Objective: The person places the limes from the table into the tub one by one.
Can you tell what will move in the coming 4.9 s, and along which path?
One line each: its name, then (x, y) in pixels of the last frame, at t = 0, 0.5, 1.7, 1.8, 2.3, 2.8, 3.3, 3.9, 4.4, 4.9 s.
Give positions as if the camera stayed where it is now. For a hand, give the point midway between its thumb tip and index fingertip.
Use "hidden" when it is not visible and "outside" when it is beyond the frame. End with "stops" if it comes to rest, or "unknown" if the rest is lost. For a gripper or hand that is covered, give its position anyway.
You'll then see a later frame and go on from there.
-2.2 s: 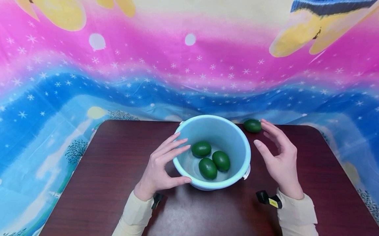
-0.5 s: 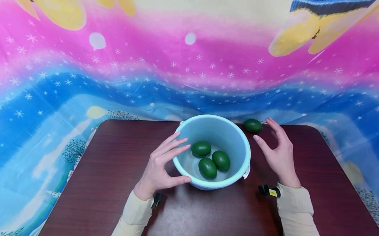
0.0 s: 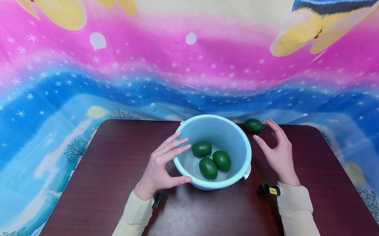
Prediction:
right hand: (264, 128) (267, 127) (260, 131) (259, 131) (257, 126) (256, 123) (256, 126) (257, 126) (260, 127) (261, 129)

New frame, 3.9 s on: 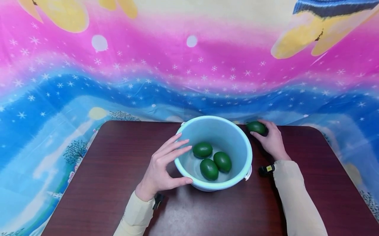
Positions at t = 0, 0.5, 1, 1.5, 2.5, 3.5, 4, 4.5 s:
green lime: (256, 128) (259, 129) (261, 130) (262, 130) (269, 130) (271, 133) (268, 133) (263, 136)
right hand: (258, 126) (260, 128) (262, 130) (263, 131) (271, 130) (274, 133) (272, 135) (266, 137)

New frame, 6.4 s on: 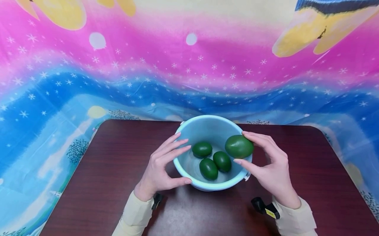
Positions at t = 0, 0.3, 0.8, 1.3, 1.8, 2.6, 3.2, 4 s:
green lime: (239, 146) (236, 148) (230, 151) (191, 161) stops
right hand: (242, 148) (240, 151) (234, 154) (231, 154) (234, 153) (239, 150) (244, 146) (249, 142)

